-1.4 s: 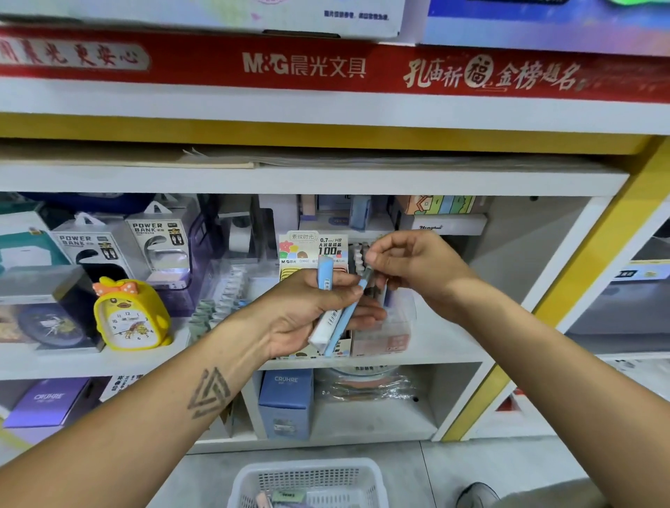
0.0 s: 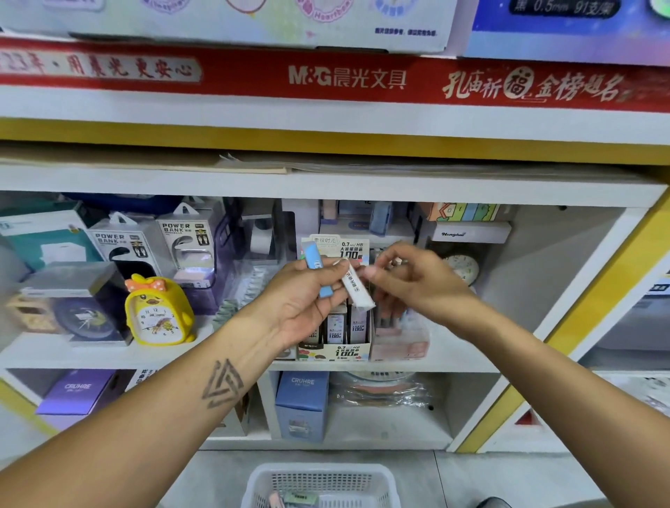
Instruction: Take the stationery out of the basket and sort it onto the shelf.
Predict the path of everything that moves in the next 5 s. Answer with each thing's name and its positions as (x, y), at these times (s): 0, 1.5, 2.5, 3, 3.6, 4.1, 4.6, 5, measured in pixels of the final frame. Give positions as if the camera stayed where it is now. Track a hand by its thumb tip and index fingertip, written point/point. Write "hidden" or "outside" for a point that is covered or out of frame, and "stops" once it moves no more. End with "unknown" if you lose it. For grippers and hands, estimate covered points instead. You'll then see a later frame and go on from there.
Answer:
white pencil lead case: (356, 287) (262, 285) (278, 281) (279, 315) (286, 326) stops
blue pencil lead case: (317, 268) (175, 302) (211, 297) (199, 292) (215, 297) (224, 291) (238, 289) (263, 283)
left hand: (347, 269)/(354, 267) (201, 264)/(203, 279) (210, 304)/(213, 292) (195, 302)/(200, 287) (213, 306)/(219, 291) (211, 314)/(224, 289) (214, 325)/(233, 288) (214, 331)/(256, 293)
right hand: (367, 273)/(376, 272) (267, 275)/(257, 269) (270, 261)/(265, 269) (273, 290)/(261, 300) (289, 309)/(281, 316) (275, 294)/(263, 300) (249, 266)/(247, 264) (283, 266)/(275, 269)

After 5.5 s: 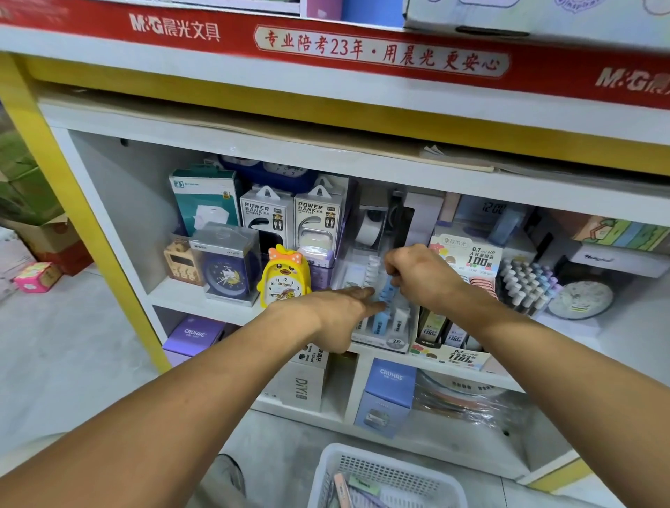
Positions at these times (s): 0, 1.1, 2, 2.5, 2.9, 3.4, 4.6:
bunch of pastel pens and lead cases: hidden outside outside outside outside outside (456, 360)
green pencil lead case: hidden hidden hidden hidden hidden outside (454, 347)
left hand: (334, 326)/(388, 297) (393, 359)/(402, 360) outside outside outside outside (450, 361)/(428, 332)
right hand: (407, 280)/(397, 278) (434, 356)/(417, 358) outside outside outside outside (452, 375)/(448, 376)

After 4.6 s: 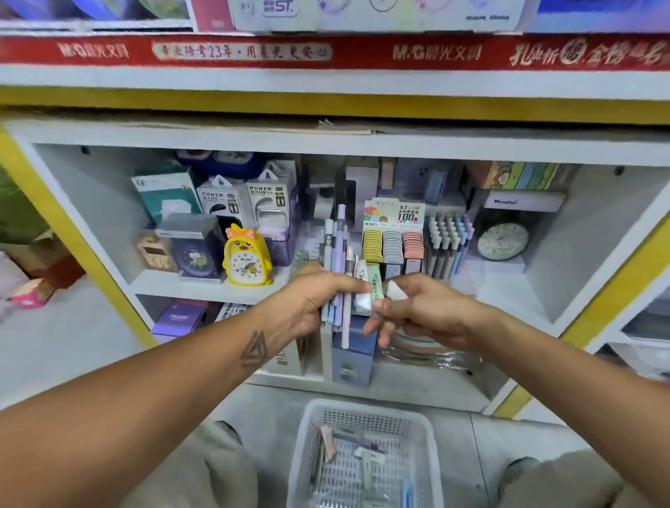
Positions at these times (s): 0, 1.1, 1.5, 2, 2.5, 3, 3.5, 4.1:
bunch of pastel pens and lead cases: (336, 272) (267, 210) (265, 211) (266, 214) (269, 211) (258, 209) (239, 207) (219, 210)
white pencil lead case: (396, 292) (339, 233) (347, 242) (344, 260) hidden hidden hidden hidden
green pencil lead case: (375, 283) (313, 233) (310, 236) (309, 240) (315, 237) (325, 223) (312, 224) (302, 247)
white pencil lead case: (362, 293) (302, 234) (300, 236) (299, 241) (304, 237) (293, 233) (279, 231) (268, 234)
pale pink pen: (348, 304) (290, 241) (288, 243) (287, 246) (293, 242) (282, 239) (268, 237) (258, 239)
left hand: (369, 292)/(357, 275) (309, 232)/(300, 225) (308, 230)/(292, 224) (308, 235)/(291, 227) (311, 232)/(296, 227) (300, 227)/(287, 222) (285, 226)/(277, 220) (273, 230)/(267, 224)
right hand: (370, 303)/(370, 305) (345, 222)/(342, 224) (352, 227)/(343, 224) (350, 247)/(342, 248) (319, 232)/(317, 229) (335, 233)/(325, 222) (328, 218)/(319, 208) (309, 238)/(302, 238)

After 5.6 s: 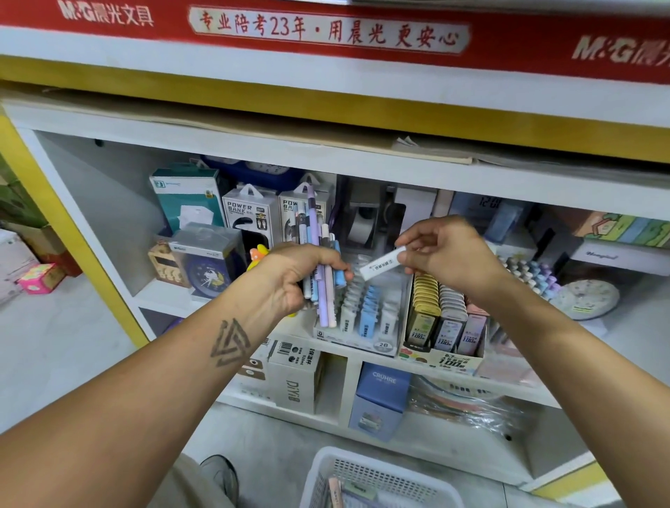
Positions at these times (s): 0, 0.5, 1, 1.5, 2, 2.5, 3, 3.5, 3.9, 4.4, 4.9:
bunch of pastel pens and lead cases: (316, 258) (320, 262) (319, 264) (323, 266) (333, 267) (321, 268) (316, 265) (317, 267) (322, 274) (354, 274) (364, 271)
white pencil lead case: (383, 263) (394, 272) (394, 285) (390, 301) hidden hidden hidden hidden hidden hidden hidden
blue pencil lead case: (339, 274) (341, 276) (343, 281) (347, 281) (362, 281) (371, 259) (379, 269) (374, 285) hidden hidden hidden
dark lead box with white cap: hidden hidden hidden hidden hidden hidden hidden hidden (345, 279) (388, 285) (442, 297)
pale pink pen: (329, 281) (330, 283) (332, 285) (336, 287) (346, 288) (334, 286) (329, 285) (330, 285) (335, 287) (369, 292) (380, 288)
left hand: (344, 272)/(344, 262) (345, 277)/(344, 267) (345, 282)/(348, 275) (351, 282)/(353, 276) (364, 284)/(372, 276) (348, 280)/(351, 276) (342, 278)/(345, 275) (344, 279)/(345, 277) (354, 277)/(359, 276) (380, 284)/(393, 276) (390, 277)/(393, 276)
right hand: (401, 258)/(398, 249) (405, 265)/(396, 259) (399, 277)/(391, 277) (403, 292)/(383, 289) (360, 262)/(356, 268) (373, 251)/(374, 248) (396, 258)/(380, 255) (384, 270)/(378, 275) (370, 253)/(358, 247) (392, 267)/(391, 264) (457, 269)/(453, 266)

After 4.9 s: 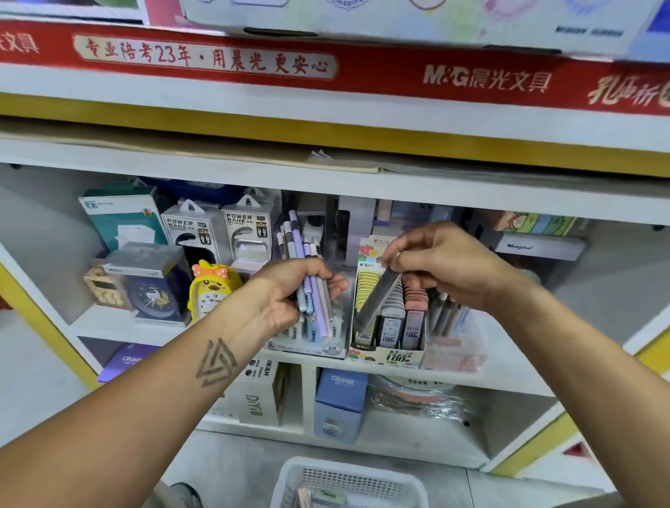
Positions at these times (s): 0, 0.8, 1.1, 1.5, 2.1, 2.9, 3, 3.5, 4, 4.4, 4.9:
bunch of pastel pens and lead cases: (306, 278) (340, 292) (355, 297) (397, 311) (399, 289) (401, 294) (401, 295) (411, 297) (416, 298) (413, 300) (439, 308)
dark lead box with white cap: (378, 296) (402, 325) (402, 335) hidden hidden hidden hidden hidden hidden hidden hidden
gray-brown pen: hidden hidden (377, 310) (420, 322) (470, 289) (461, 322) (457, 318) hidden hidden hidden hidden
pale pink pen: (322, 293) (355, 311) (370, 317) (412, 333) (418, 308) (425, 311) (425, 322) (441, 320) (473, 309) (473, 318) hidden
white pen: hidden hidden hidden hidden hidden (417, 300) (417, 306) (429, 306) (433, 309) (432, 310) (459, 325)
light blue pen: hidden hidden hidden (393, 322) (397, 304) (403, 284) (404, 290) (413, 301) (419, 302) (416, 303) (445, 308)
left hand: (331, 281)/(334, 280) (367, 300)/(369, 297) (385, 306)/(394, 307) (436, 324)/(447, 323) (423, 296)/(433, 297) (432, 298)/(441, 299) (434, 303)/(443, 304) (442, 305)/(457, 302) (440, 304)/(448, 302) (439, 309)/(446, 303) (472, 328)/(486, 321)
right hand: (389, 269)/(386, 266) (403, 303)/(412, 307) (401, 318)/(403, 318) (431, 274)/(426, 272) (494, 259)/(498, 250) (472, 304)/(462, 299) (468, 300)/(456, 290) (460, 266)/(458, 271) (477, 288)/(481, 273) (477, 300)/(484, 299) (471, 273)/(467, 273)

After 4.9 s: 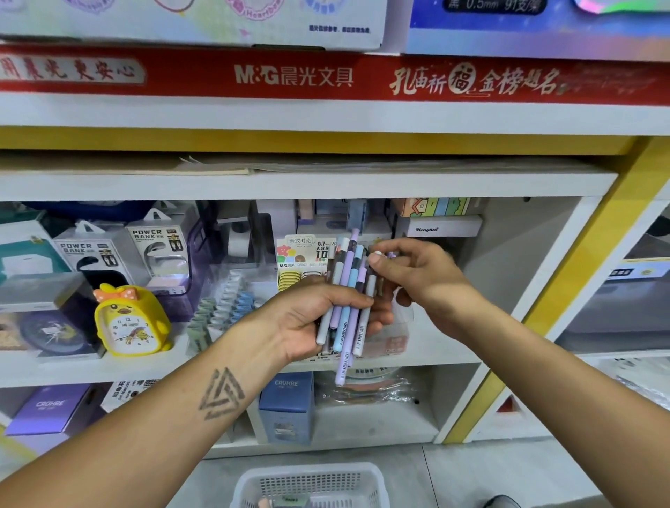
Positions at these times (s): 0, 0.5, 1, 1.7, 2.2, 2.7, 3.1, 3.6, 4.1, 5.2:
bunch of pastel pens and lead cases: (343, 299) (302, 286) (317, 289) (321, 290) (348, 292) (344, 290) (351, 292) (354, 301) (338, 291) (355, 295)
white pen: (365, 311) (383, 280) (365, 303) (359, 307) hidden hidden hidden hidden hidden hidden
purple pen: hidden hidden hidden (337, 305) (371, 314) (400, 286) (393, 287) hidden hidden hidden
purple pen: hidden hidden (317, 277) (322, 273) (353, 278) (353, 281) (362, 283) (397, 270) (401, 292) hidden
light blue pen: (349, 297) (306, 283) (324, 293) (328, 296) (360, 295) (357, 292) (364, 298) (371, 311) (356, 294) (386, 296)
left hand: (373, 313)/(387, 304) (328, 280)/(331, 282) (340, 286)/(344, 286) (347, 286)/(352, 285) (376, 292)/(388, 294) (372, 289)/(374, 291) (381, 297)/(387, 297) (385, 314)/(391, 310) (368, 291)/(372, 291) (388, 294)/(398, 295)
right hand: (373, 261)/(372, 260) (394, 245)/(395, 236) (363, 282)/(362, 281) (363, 290)/(360, 290) (388, 252)/(384, 256) (409, 265)/(412, 263) (405, 272)/(399, 277) (429, 238)/(422, 247) (406, 266)/(404, 272) (424, 240)/(414, 249)

